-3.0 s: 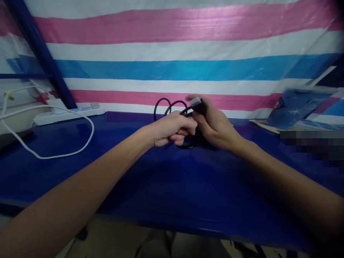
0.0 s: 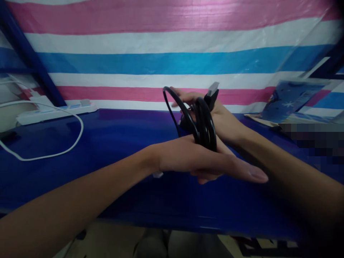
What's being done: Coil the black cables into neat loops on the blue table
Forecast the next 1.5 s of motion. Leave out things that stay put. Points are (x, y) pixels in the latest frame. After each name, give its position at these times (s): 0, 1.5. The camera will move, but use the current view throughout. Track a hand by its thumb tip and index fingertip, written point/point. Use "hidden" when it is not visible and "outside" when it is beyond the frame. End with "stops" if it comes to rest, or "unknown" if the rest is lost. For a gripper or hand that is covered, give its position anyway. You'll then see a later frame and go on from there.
black HDMI cable: (198, 122) (221, 92)
left hand: (258, 175)/(207, 178) (230, 126)/(221, 106)
right hand: (186, 113)/(174, 100) (218, 90)/(222, 90)

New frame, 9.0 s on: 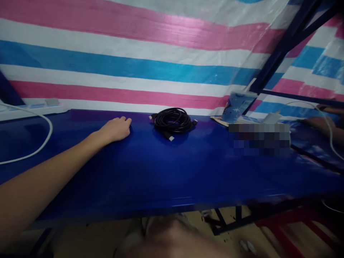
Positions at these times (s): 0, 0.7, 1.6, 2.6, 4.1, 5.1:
black HDMI cable: (173, 117) (171, 118) (170, 112) (169, 117) (163, 114) (162, 127)
left hand: (127, 127)/(129, 126) (139, 125)/(144, 124) (151, 119)/(154, 119) (146, 108)/(151, 105) (150, 121)/(149, 121) (150, 109)/(150, 108)
right hand: (148, 254)/(128, 249) (178, 106)/(182, 112) (181, 99)/(181, 97) (170, 108)/(170, 111) (146, 128)/(144, 119) (151, 102)/(150, 125)

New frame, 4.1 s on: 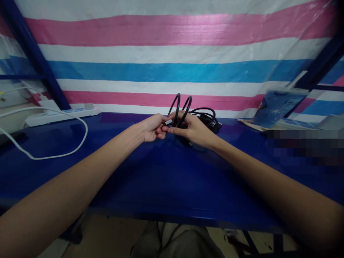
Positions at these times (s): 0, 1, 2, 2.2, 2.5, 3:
black HDMI cable: (185, 116) (185, 129) (189, 114) (197, 109) (194, 113) (210, 100)
left hand: (171, 123)/(171, 123) (172, 111)/(173, 110) (175, 102)/(185, 112) (194, 109)/(196, 113) (198, 124)/(200, 125) (182, 98)/(174, 94)
right hand: (168, 130)/(167, 121) (179, 104)/(175, 127) (199, 95)/(200, 89) unknown

